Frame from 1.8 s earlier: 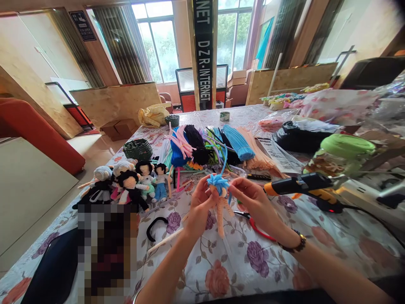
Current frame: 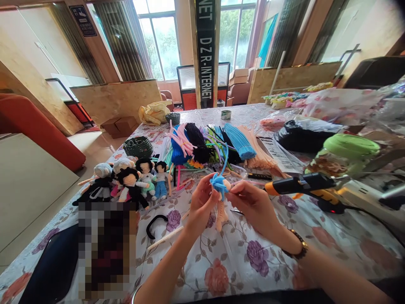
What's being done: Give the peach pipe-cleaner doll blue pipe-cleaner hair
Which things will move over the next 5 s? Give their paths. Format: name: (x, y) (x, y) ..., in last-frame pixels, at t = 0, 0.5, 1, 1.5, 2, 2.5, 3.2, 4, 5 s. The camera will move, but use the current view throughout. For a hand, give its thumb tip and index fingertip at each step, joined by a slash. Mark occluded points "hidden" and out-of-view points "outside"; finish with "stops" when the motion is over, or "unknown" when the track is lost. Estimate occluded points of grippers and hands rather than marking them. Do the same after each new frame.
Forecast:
peach pipe-cleaner doll with blue hair: (221, 201) (221, 200) (224, 199) (225, 199) (226, 199) (225, 194) (226, 193) (220, 191) (222, 189)
right hand: (226, 195)/(232, 199) (226, 194)/(233, 199) (233, 194)/(236, 197) (231, 194)/(234, 197) (229, 194)/(233, 199) (228, 197)/(231, 200) (228, 200)/(231, 202) (225, 195)/(226, 196) (225, 192)/(225, 194)

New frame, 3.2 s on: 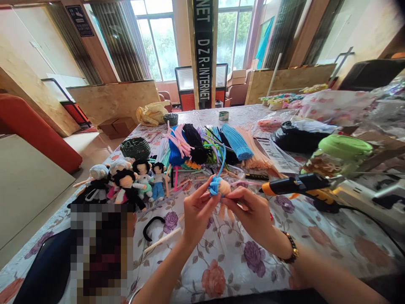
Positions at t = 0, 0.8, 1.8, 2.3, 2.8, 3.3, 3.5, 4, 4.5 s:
short blue pipe-cleaner piece: (215, 191) (215, 192) (215, 189) (216, 189) (217, 189) (219, 188) (220, 187) (219, 192) (227, 201)
left hand: (220, 194)/(214, 176) (209, 186)/(207, 176) (209, 186)/(207, 174) (211, 186)/(208, 174) (210, 185)/(208, 174) (211, 186)/(212, 178) (212, 187)/(209, 181) stops
right hand: (224, 201)/(228, 203) (221, 196)/(223, 197) (222, 193)/(222, 195) (222, 193)/(222, 196) (224, 194)/(223, 196) (224, 192)/(225, 194) (224, 193)/(226, 194) (224, 197)/(224, 200) (224, 196)/(225, 203)

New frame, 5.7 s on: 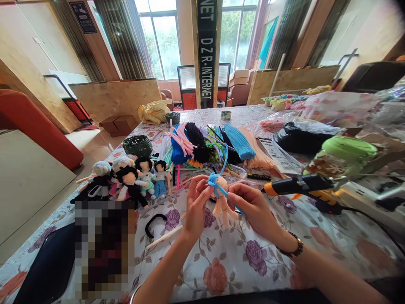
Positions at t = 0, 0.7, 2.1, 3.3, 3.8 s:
peach pipe-cleaner doll with blue hair: (221, 200) (223, 201) (219, 202) (219, 190) (219, 190)
short blue pipe-cleaner piece: (230, 198) (227, 195) (214, 195) (217, 191) (218, 191)
right hand: (227, 193)/(228, 199) (227, 194)/(228, 199) (220, 199)/(221, 198) (226, 191)/(226, 193) (226, 190)/(227, 194)

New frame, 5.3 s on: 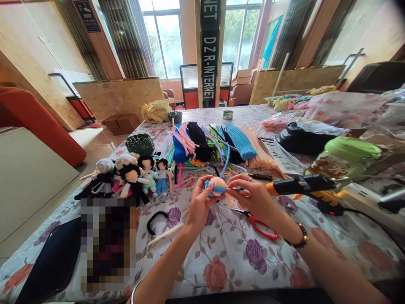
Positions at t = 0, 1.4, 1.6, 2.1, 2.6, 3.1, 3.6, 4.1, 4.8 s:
peach pipe-cleaner doll with blue hair: (221, 188) (222, 184) (223, 180) (222, 181) (217, 187) (224, 203) (219, 226) (212, 226) (212, 226)
left hand: (214, 182)/(213, 178) (217, 186)/(213, 178) (220, 193)/(217, 183) (218, 189)/(214, 181) (211, 181)/(210, 178) (210, 182)/(214, 181) (218, 197)/(227, 197) (212, 202)/(219, 193) (215, 187)/(215, 187)
right hand: (227, 189)/(228, 194) (231, 186)/(229, 189) (232, 186)/(229, 187) (231, 187)/(229, 188) (228, 190)/(227, 192) (234, 184)/(233, 189) (237, 183)/(235, 190) (232, 184)/(230, 191) (234, 192)/(237, 191)

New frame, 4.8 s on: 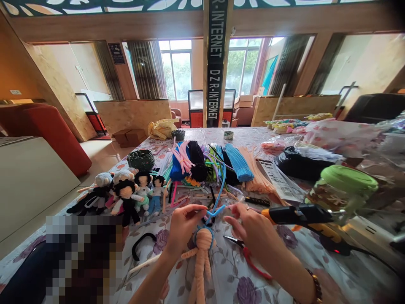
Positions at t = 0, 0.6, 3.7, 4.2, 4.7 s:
short blue pipe-cleaner piece: (215, 213) (206, 202) (203, 213) (201, 212) (187, 201)
red-handled scissors: (247, 253) (241, 246) hidden hidden (209, 228)
left hand: (208, 210)/(208, 210) (199, 204)/(199, 201) (203, 220)/(201, 211) (199, 217)/(200, 214) (192, 205)/(190, 204)
right hand: (228, 217)/(232, 217) (255, 250)/(253, 255) unknown

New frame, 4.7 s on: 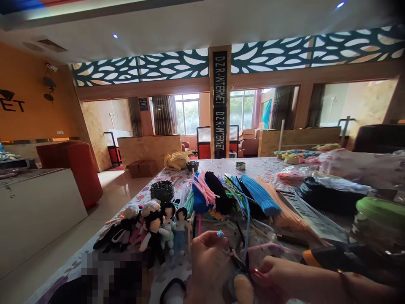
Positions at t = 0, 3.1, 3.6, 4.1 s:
jar with green lid: (378, 224) outside outside outside
right hand: (253, 283)/(264, 296) outside outside/(269, 275) outside/(277, 288)

